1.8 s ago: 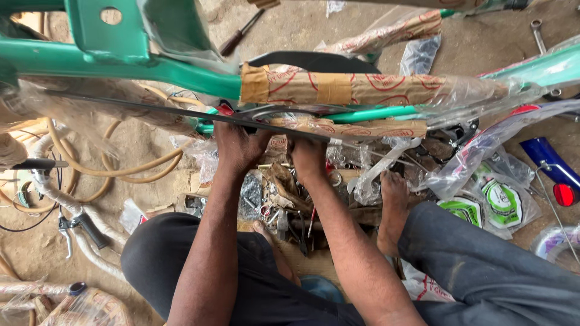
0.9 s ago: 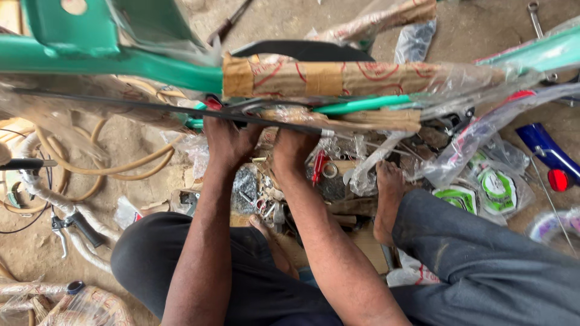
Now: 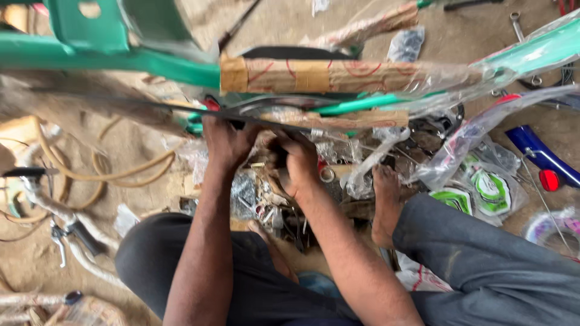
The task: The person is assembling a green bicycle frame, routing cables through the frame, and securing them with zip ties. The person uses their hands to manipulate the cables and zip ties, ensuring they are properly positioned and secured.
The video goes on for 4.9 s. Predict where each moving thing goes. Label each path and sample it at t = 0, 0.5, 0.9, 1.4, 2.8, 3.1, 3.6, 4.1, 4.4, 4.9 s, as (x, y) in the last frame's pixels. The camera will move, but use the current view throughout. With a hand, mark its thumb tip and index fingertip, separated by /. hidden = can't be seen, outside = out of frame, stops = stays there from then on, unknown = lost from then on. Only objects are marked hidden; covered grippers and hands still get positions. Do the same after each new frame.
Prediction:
green bicycle frame with paper wrapping: (252, 75) (258, 78) (263, 80) (257, 82) (270, 81) (263, 81) (269, 88) (262, 83) (271, 81) (275, 78)
right hand: (280, 138)/(275, 131) (288, 128)/(281, 132) (286, 127)/(279, 135) (283, 130)/(280, 134) (298, 127)/(291, 137) (285, 116)/(280, 128) (286, 123)/(280, 127) (284, 115)/(281, 115) (284, 112)/(280, 120) (283, 122)/(282, 122)

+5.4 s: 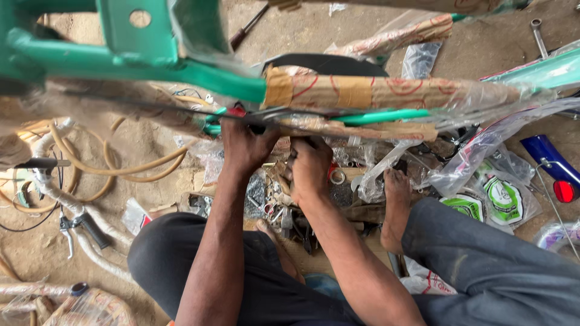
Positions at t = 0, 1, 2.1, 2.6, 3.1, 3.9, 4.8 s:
green bicycle frame with paper wrapping: (295, 91) (293, 89) (293, 86) (285, 84) (288, 82) (273, 79) (275, 80)
left hand: (275, 120)/(269, 124) (285, 122)/(275, 118) (282, 117)/(275, 113) (281, 118)/(272, 116) (275, 121)/(270, 122) (276, 119)/(268, 114) (283, 119)/(272, 113)
right hand: (296, 145)/(295, 144) (300, 134)/(296, 145) (307, 130)/(304, 136) (303, 121)/(303, 119) (299, 126)/(299, 121) (292, 142)/(291, 143) (300, 124)/(301, 119)

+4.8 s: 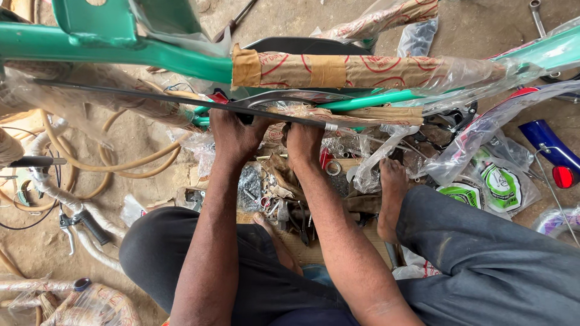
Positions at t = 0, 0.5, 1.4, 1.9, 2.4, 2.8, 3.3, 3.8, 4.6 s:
green bicycle frame with paper wrapping: (263, 70) (264, 67) (274, 70) (282, 77) (281, 69) (287, 55) (278, 72) (284, 83) (286, 88)
left hand: (272, 110)/(261, 104) (265, 112)/(263, 106) (263, 110)/(258, 107) (275, 110)/(263, 108) (263, 113)/(258, 109) (261, 110)/(253, 98) (265, 110)/(259, 109) (273, 114)/(261, 113) (265, 108)/(256, 116)
right hand: (293, 115)/(293, 110) (290, 121)/(286, 130) (291, 118)/(286, 130) (289, 115)/(283, 121) (286, 123)/(284, 139) (294, 113)/(290, 124) (291, 122)/(293, 124) (293, 124)/(294, 118) (290, 123)/(290, 120)

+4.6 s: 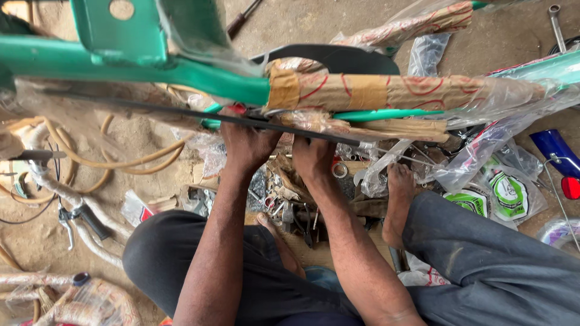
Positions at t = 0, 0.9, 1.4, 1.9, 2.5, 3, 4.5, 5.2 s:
green bicycle frame with paper wrapping: (301, 91) (291, 84) (289, 88) (287, 86) (301, 87) (295, 87) (301, 81) (302, 83)
left hand: (278, 112)/(268, 119) (277, 114)/(271, 113) (277, 114)/(268, 120) (278, 115)/(271, 116) (285, 116)/(264, 107) (278, 115)/(267, 118) (283, 110)/(267, 110) (291, 116)/(269, 111)
right hand: (300, 126)/(300, 122) (303, 133)/(298, 136) (297, 132)/(301, 132) (300, 131)/(299, 132) (306, 131)/(301, 135) (307, 115)/(305, 120) (302, 121)/(297, 124) (304, 123)/(305, 116)

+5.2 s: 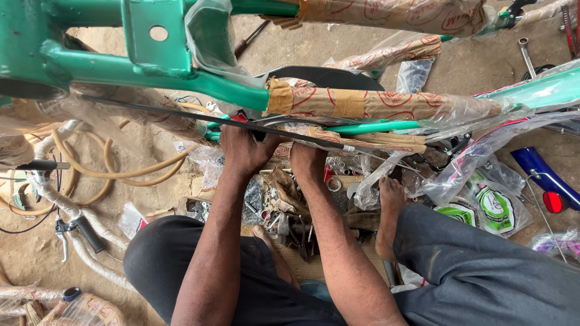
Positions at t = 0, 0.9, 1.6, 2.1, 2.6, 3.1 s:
green bicycle frame with paper wrapping: (297, 101) (298, 108) (298, 90) (299, 81) stops
left hand: (287, 130)/(267, 126) (282, 130)/(267, 132) (288, 117)/(264, 120) (281, 117)/(266, 120) stops
right hand: (300, 138)/(301, 132) (302, 143)/(294, 148) (296, 139)/(301, 135) (293, 145)/(291, 141) (300, 128)/(294, 130) (298, 132)/(300, 122)

